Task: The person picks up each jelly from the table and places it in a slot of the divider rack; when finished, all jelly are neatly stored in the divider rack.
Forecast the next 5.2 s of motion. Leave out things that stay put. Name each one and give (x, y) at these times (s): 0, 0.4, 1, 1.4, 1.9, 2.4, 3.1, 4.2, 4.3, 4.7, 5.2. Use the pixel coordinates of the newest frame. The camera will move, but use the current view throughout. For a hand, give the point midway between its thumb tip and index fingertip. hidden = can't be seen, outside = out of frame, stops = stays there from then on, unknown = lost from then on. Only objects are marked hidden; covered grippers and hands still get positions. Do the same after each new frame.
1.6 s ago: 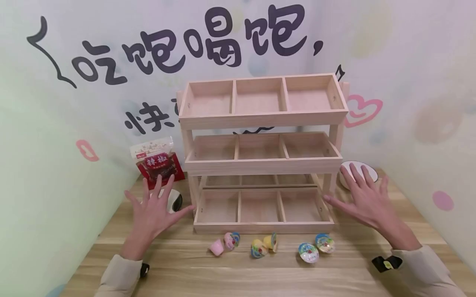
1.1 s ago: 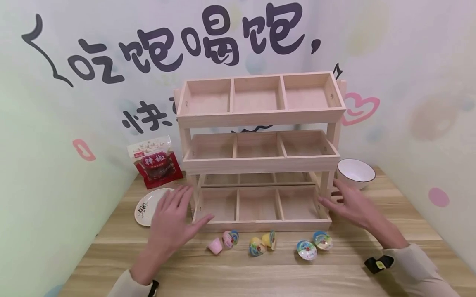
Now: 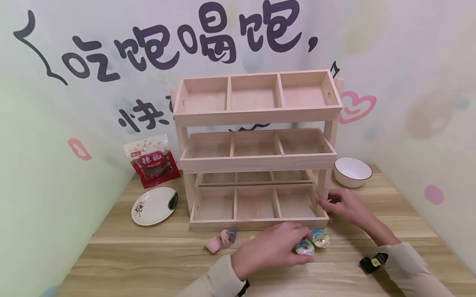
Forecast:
white jelly cup: (304, 248) (303, 249) (287, 212) (287, 202) (289, 205) stops
left hand: (310, 251) (309, 252) (293, 214) (292, 205) (292, 206) (292, 207) (294, 209) (322, 248) stops

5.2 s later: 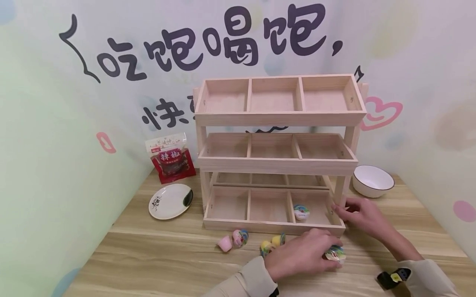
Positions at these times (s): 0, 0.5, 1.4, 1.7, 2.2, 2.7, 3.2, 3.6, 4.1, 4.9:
pale yellow jelly cup: (335, 254) (332, 237) (320, 207) (322, 209) (321, 210) stops
left hand: (340, 257) (337, 239) (321, 210) (324, 214) (323, 215) (322, 216) (322, 215) (322, 214) (304, 212) (285, 245)

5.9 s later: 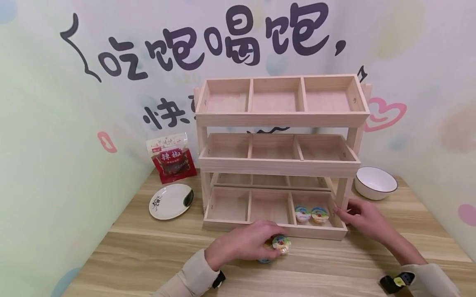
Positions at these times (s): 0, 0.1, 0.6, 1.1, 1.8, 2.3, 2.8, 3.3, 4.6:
yellow jelly cup: (281, 243) (281, 244) (281, 245) (279, 231) (280, 210) (283, 212) stops
left hand: (284, 244) (285, 245) (286, 246) (284, 232) (283, 211) (286, 213) (286, 213) (283, 211) (269, 248)

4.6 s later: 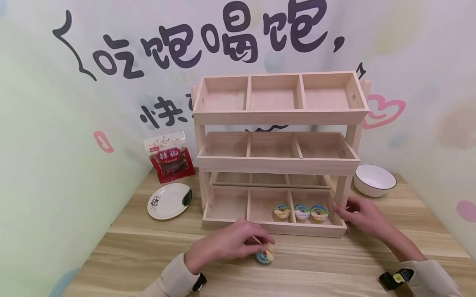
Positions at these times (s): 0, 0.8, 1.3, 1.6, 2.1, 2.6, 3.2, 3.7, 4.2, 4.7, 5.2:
yellow jelly cup: (265, 254) (265, 248) (265, 247) (265, 246) (264, 231) (264, 205) (264, 211) stops
left hand: (269, 247) (269, 251) (272, 250) (274, 250) (271, 232) (269, 208) (268, 213) (269, 214) (267, 210) (244, 220) (242, 239)

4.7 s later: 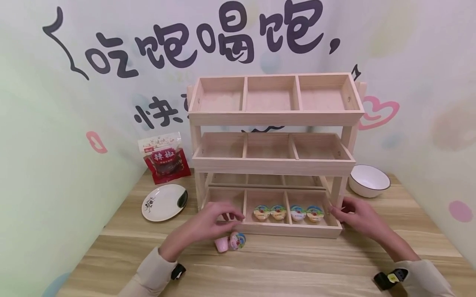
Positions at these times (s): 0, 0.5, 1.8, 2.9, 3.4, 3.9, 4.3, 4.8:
pink jelly cup: (237, 240) (238, 241) (239, 244) (237, 223) (233, 209) stops
left hand: (240, 222) (238, 240) (240, 244) (239, 224) (235, 211) stops

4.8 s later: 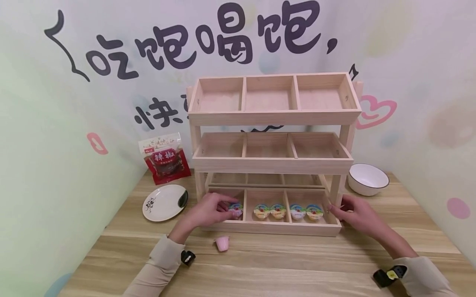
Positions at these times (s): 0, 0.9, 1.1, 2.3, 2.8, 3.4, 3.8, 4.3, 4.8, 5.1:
pink jelly cup: (222, 243) (222, 243) (222, 243) (224, 247) (226, 247) (228, 210) (221, 202) (218, 208) stops
left hand: (237, 209) (230, 210) (225, 222) (232, 250) (235, 248) (232, 210) (228, 203) (223, 209) stops

